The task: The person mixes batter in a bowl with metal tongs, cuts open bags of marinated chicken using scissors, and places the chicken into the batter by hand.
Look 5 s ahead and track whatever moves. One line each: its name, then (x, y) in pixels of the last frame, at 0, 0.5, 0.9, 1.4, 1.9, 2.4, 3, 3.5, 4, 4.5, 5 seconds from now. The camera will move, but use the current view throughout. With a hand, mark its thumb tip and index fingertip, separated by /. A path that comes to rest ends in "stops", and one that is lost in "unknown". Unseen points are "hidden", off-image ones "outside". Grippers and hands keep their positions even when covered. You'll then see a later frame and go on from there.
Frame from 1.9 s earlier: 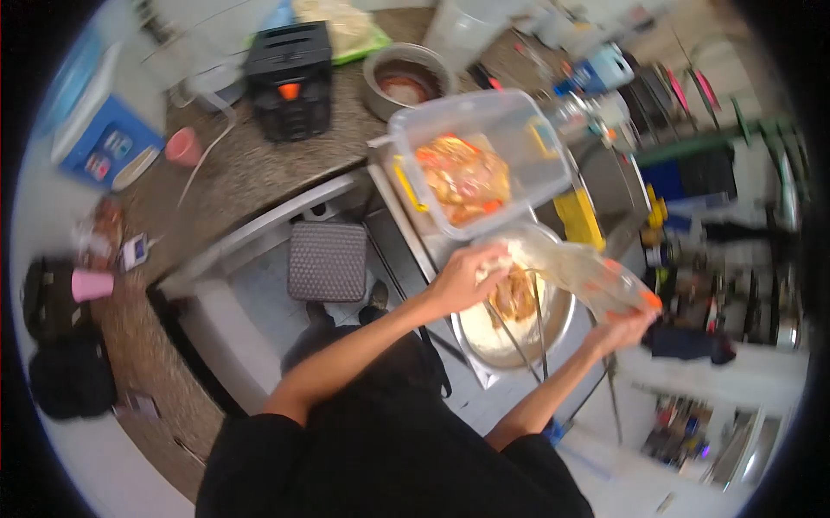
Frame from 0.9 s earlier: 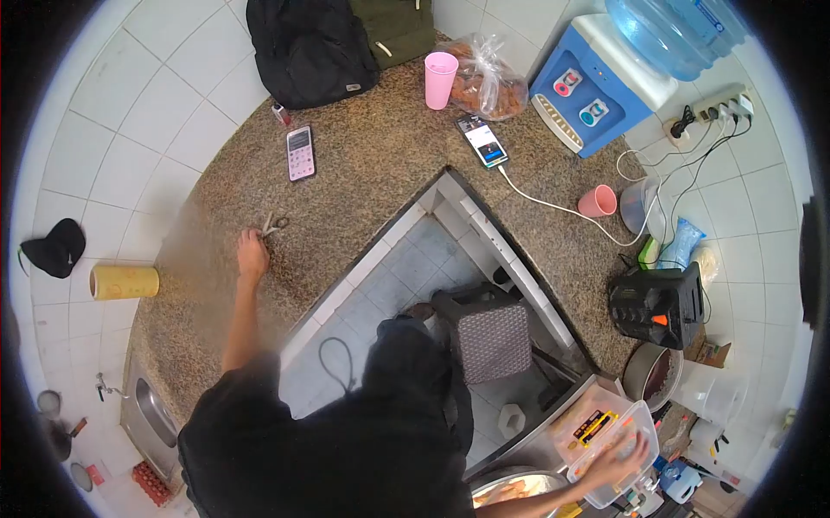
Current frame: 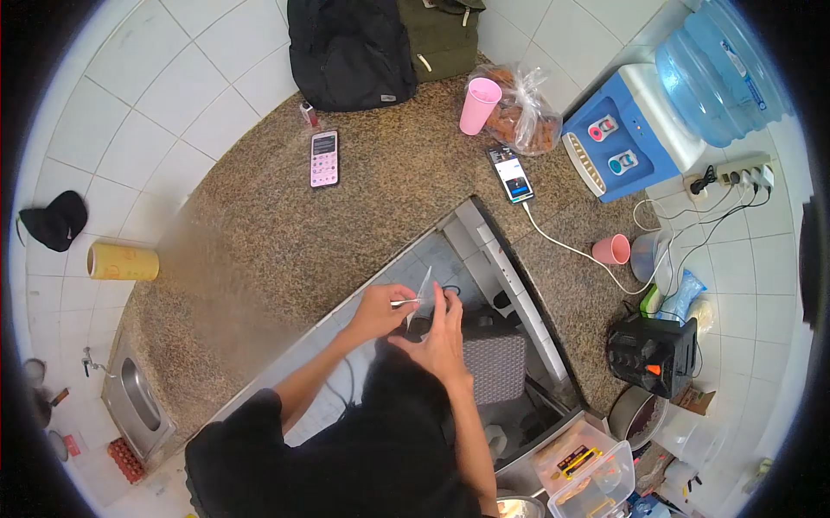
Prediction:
metal scissors with black handles: (423, 298) (444, 317) (506, 396) (522, 425) (524, 430) (512, 441) outside outside outside outside outside
clear and orange chicken bag: hidden hidden hidden hidden hidden hidden (593, 514) (564, 469) (574, 480) (576, 486) outside
left hand: (416, 306)/(412, 299) (432, 317)/(432, 305) (446, 314)/(442, 313) (517, 374)/(512, 361) (503, 398)/(502, 384) (528, 406)/(527, 393) (602, 503)/(601, 497) (555, 475)/(581, 467) (563, 481)/(579, 476) (578, 486)/(595, 481) outside/(605, 515)
right hand: (400, 337)/(439, 285) (427, 343)/(465, 305) (506, 408)/(504, 380) (511, 435)/(517, 417) (519, 434)/(523, 421) (504, 441)/(516, 433) outside outside outside outside outside

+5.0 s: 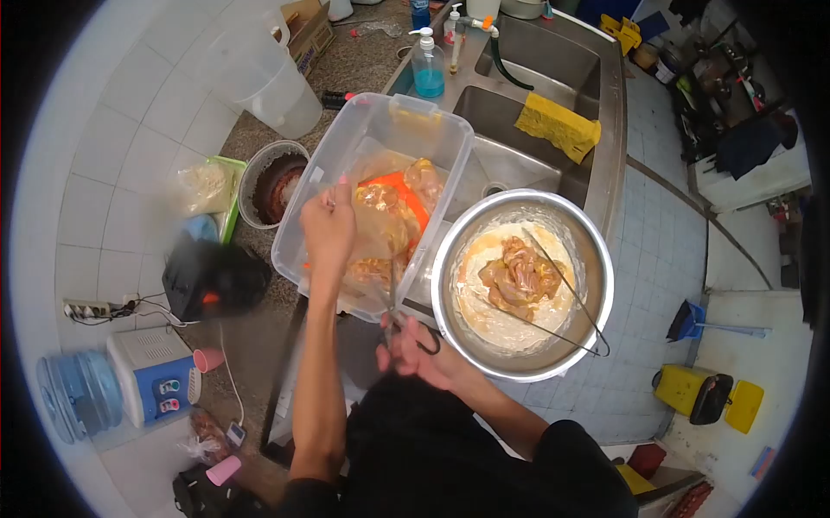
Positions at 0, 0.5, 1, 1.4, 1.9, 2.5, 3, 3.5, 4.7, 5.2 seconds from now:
metal scissors with black handles: (396, 315) (347, 307) (338, 298) (350, 312) (351, 240) (306, 369) hidden hidden hidden hidden
clear and orange chicken bag: (372, 240) (354, 258) (347, 274) (353, 275) (353, 301) (289, 276) (254, 244) (243, 236) (297, 245) (311, 257)
left hand: (339, 179)/(342, 209) (307, 207)/(306, 244) (305, 222)/(298, 256) (305, 230)/(293, 262) (321, 270)/(315, 291) (257, 200)/(259, 235) (210, 158)/(223, 206) (149, 111)/(186, 119) (180, 206)/(226, 202) (279, 230)/(294, 215)
right hand: (409, 317)/(385, 326) (348, 308)/(343, 319) (350, 291)/(336, 310) (359, 304)/(344, 322) (356, 207)/(351, 235) (322, 379)/(321, 357) (268, 316)/(264, 309) (292, 364)/(301, 345) (329, 231)/(345, 209) (349, 233)/(341, 224)

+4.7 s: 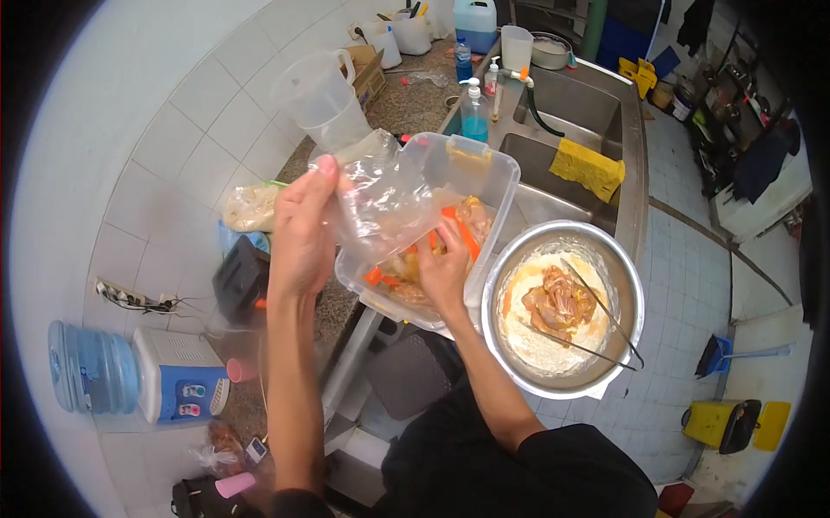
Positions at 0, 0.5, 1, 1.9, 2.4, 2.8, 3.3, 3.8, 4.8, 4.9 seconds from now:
clear and orange chicken bag: (396, 227) (390, 254) (397, 260) (402, 265) (404, 265) (408, 259) (412, 255) (512, 266) (594, 305) (595, 308)
left hand: (320, 162)/(356, 171) (361, 230)/(374, 220) (398, 211)/(394, 211) (404, 221)/(399, 218) (406, 219)/(399, 215) (416, 203)/(407, 201) (421, 199)/(411, 196) (497, 221)/(493, 217) (584, 272)/(581, 278) (589, 271)/(590, 277)
right hand: (412, 230)/(423, 216) (426, 235)/(417, 230) (437, 245)/(423, 242) (445, 246)/(409, 241) (451, 249)/(416, 238) (443, 248)/(415, 234) (442, 243)/(415, 229) (553, 250)/(511, 241) (625, 327)/(620, 328) (628, 331)/(623, 335)

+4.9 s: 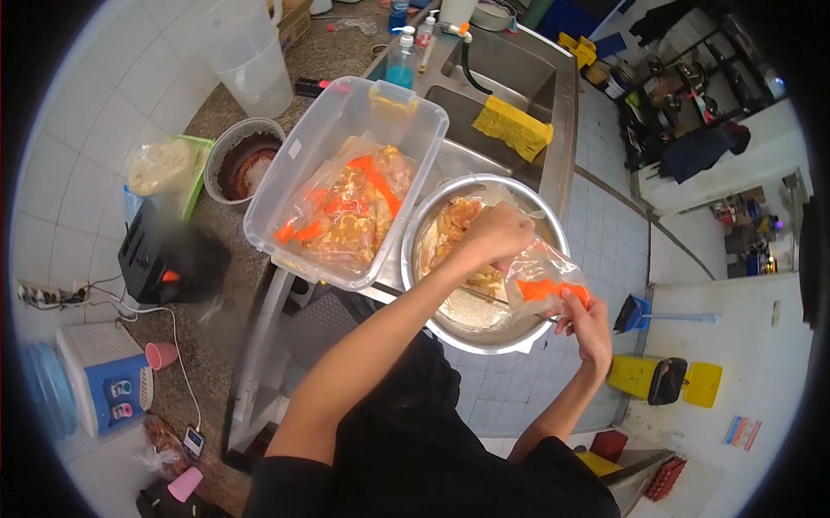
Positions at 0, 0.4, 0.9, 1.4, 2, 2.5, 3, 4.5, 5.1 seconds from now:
metal scissors with black handles: hidden hidden (215, 309) (215, 309) (215, 309) (215, 309) (215, 309) (243, 313) (289, 313)
clear and orange chicken bag: (536, 265) (459, 180) (360, 140) (331, 148) stops
clear and orange chicken bag: (344, 220) (344, 220) (332, 227) (338, 237) (315, 232) (307, 221) (315, 235) hidden (281, 286)
left hand: (526, 227)/(525, 233) (386, 133)/(401, 144) (314, 227)/(310, 226) (310, 234)/(308, 216) (292, 182)/(285, 170) (305, 223)/(303, 218) (296, 215)/(294, 212) (269, 241)/(263, 235) (274, 239)/(264, 226)
right hand: (565, 290)/(559, 293) (516, 197)/(510, 188) (347, 198)/(344, 185) (346, 237)/(340, 234) (344, 188)/(340, 182) (329, 161)/(328, 152) (245, 333)/(243, 330) (246, 326)/(243, 317) (322, 374)/(313, 358)

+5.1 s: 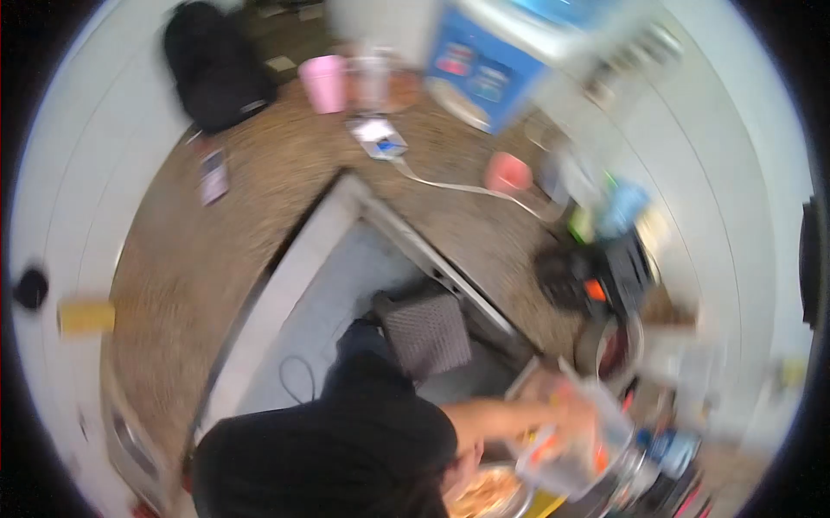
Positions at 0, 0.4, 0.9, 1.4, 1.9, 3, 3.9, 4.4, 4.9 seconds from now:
metal scissors with black handles: (528, 413) (534, 496) (572, 480) (587, 488) (516, 380) hidden hidden hidden hidden
clear and orange chicken bag: (558, 440) (574, 458) (587, 501) (582, 508) (586, 494) outside (594, 478) (587, 458) (586, 457)
left hand: (579, 424)/(590, 419) (608, 452)/(599, 441) (628, 490)/(620, 481) (617, 497)/(611, 488) (617, 488)/(613, 477) outside (618, 485)/(620, 477) (611, 476)/(617, 465) (607, 476)/(614, 469)
right hand: (467, 427)/(477, 416) (518, 516)/(522, 482) (569, 492)/(575, 473) (592, 496)/(596, 476) (510, 374)/(530, 372) (598, 514)/(599, 511) (599, 499)/(602, 490) (585, 475)/(594, 459) (581, 467)/(598, 452)

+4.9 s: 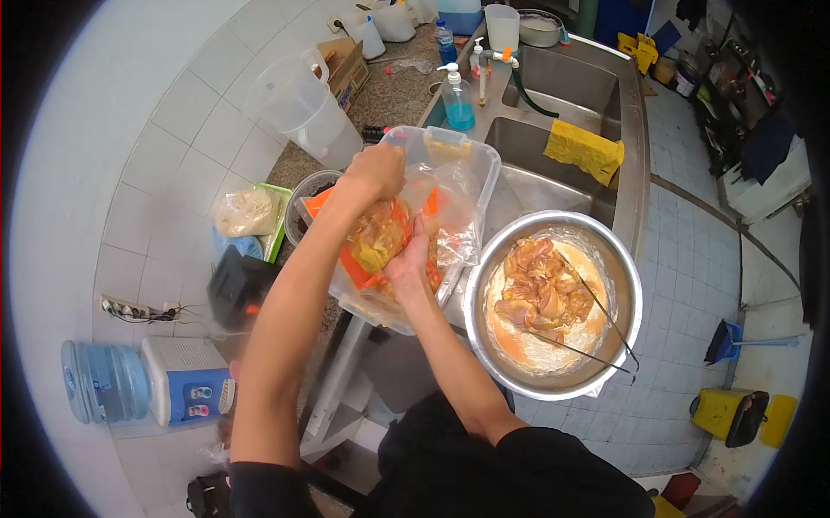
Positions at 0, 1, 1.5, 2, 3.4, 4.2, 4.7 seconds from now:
clear and orange chicken bag: (386, 233) (401, 246) (396, 243) (390, 250) (375, 254) (385, 234) (387, 238)
left hand: (398, 182)/(390, 171) (405, 195)/(409, 188) (399, 200)/(404, 197) (408, 206)/(391, 202) (381, 199)/(375, 197) (400, 184)/(395, 176) (409, 192)/(402, 181)
right hand: (419, 214)/(391, 202) (407, 230)/(391, 217) (416, 233)/(398, 220) (415, 239)/(397, 226) (421, 226)/(398, 214) (408, 223)/(392, 208) (413, 225)/(397, 212)

